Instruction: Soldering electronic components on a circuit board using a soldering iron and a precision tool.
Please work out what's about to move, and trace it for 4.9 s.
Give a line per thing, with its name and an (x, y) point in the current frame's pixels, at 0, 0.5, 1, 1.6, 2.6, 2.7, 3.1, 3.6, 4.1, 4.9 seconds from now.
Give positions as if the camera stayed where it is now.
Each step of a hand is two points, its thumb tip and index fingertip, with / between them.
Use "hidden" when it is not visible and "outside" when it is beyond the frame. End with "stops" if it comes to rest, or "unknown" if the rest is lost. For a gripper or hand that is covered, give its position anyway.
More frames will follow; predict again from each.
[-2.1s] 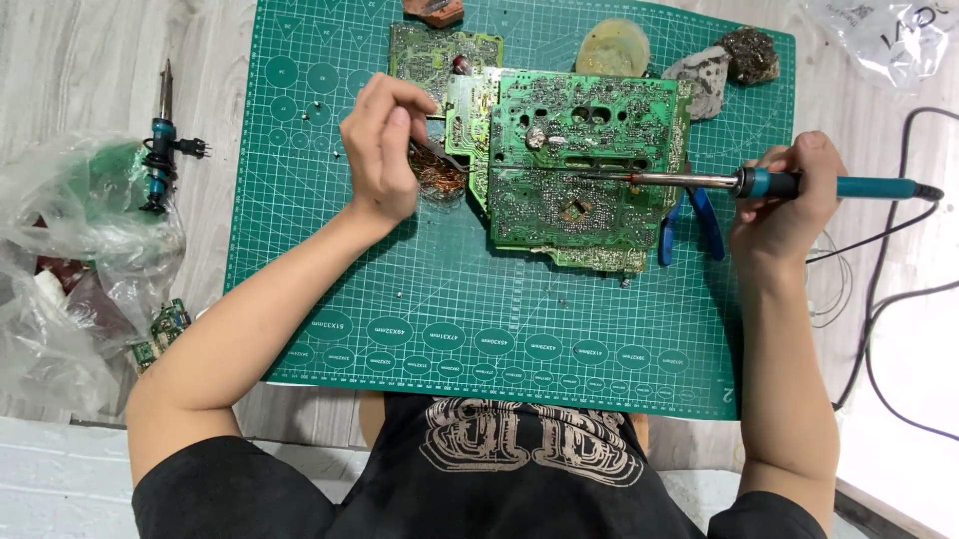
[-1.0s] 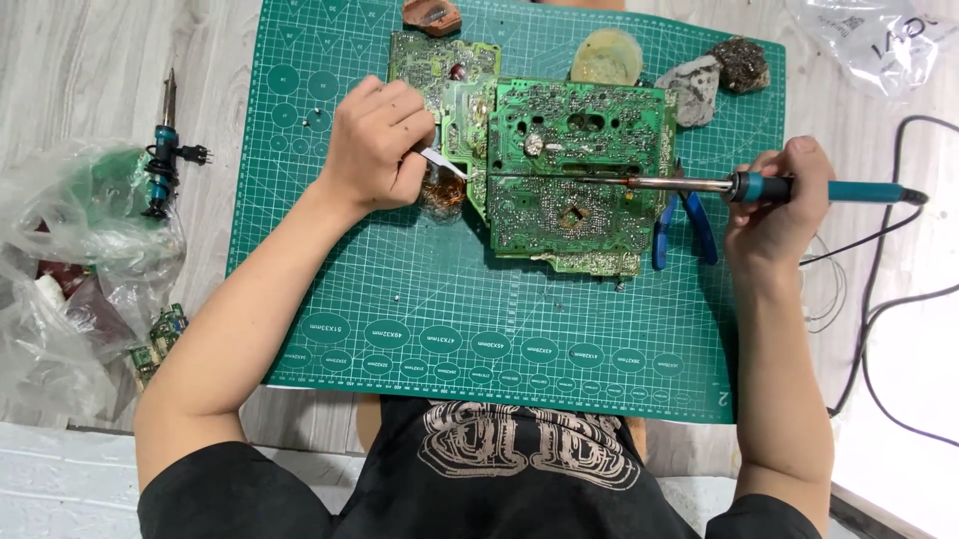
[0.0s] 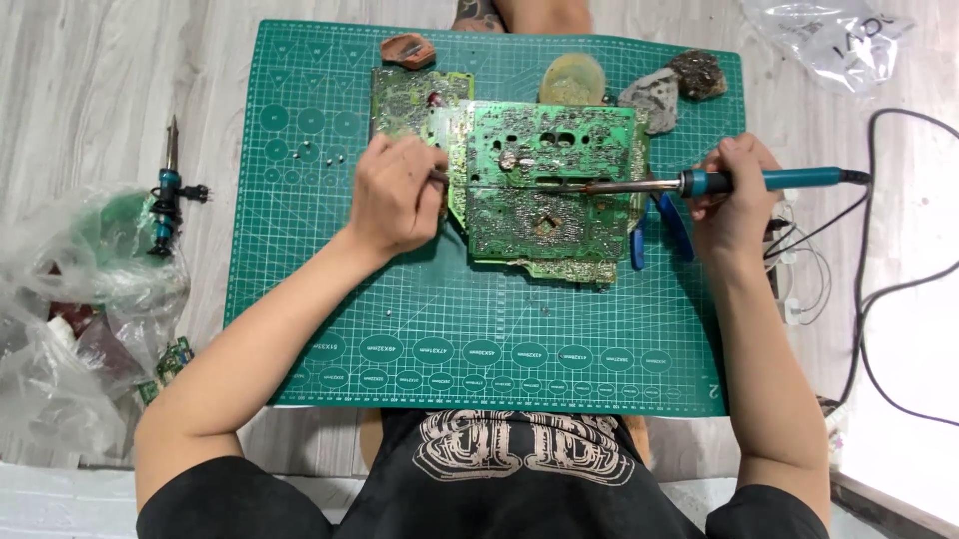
teal soldering iron with a copper-stained tip and long cord: (695, 184) (693, 181) (684, 185) (677, 190) (718, 174) (721, 176) (720, 192) (725, 201) (738, 203) (700, 185)
left hand: (433, 170)/(443, 172) (456, 191)/(461, 170) (453, 190)/(456, 174) (452, 192)/(455, 176) (447, 180)/(437, 169) (448, 179)/(438, 169) (447, 177)/(437, 167) (447, 175)/(437, 165) (449, 168)/(439, 163) (443, 160)/(431, 158)
right hand: (730, 140)/(729, 170) (746, 134)/(721, 165) (715, 163)/(718, 140) (709, 163)/(706, 154) (755, 128)/(735, 164) (757, 129)/(738, 163) (744, 130)/(737, 176) (734, 129)/(735, 178) (743, 129)/(746, 179) (745, 123)/(727, 166)

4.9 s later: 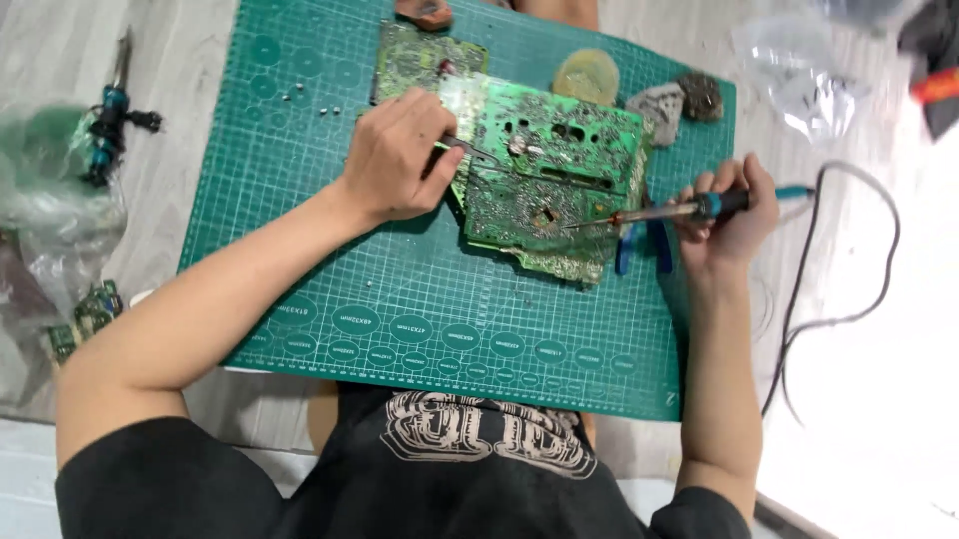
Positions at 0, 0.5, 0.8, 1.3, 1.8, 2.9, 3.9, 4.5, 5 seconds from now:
teal soldering iron with a copper-stained tip and long cord: (704, 207) (693, 203) (687, 196) (677, 198) (682, 192) (711, 163) (735, 161) (725, 175) (713, 185)
metal tweezers: (462, 145) (441, 152) (449, 157) (461, 148) (472, 162) (441, 138) (409, 110) (460, 165) (471, 195)
left hand: (463, 140)/(450, 136) (446, 154)/(433, 145) (456, 158)/(440, 149) (458, 152)/(459, 143) (463, 155)/(465, 157) (446, 160)/(451, 128) (405, 125)/(433, 117) (456, 164)/(451, 149) (475, 192)/(469, 188)
right hand: (756, 154)/(734, 193) (764, 156)/(721, 192) (751, 155)/(709, 185) (710, 168)/(703, 195) (712, 155)/(703, 180) (748, 130)/(744, 157) (785, 137)/(760, 151) (801, 149)/(748, 168) (784, 143)/(738, 172)

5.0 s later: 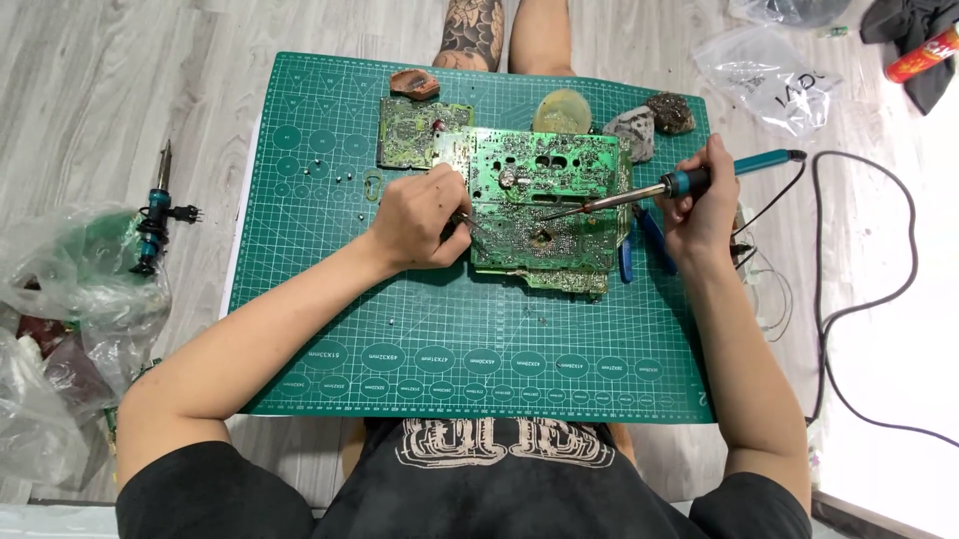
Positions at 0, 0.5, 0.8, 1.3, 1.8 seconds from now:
metal tweezers: (465, 217) (478, 207) stops
left hand: (467, 214)/(462, 212) (470, 206)/(476, 200) stops

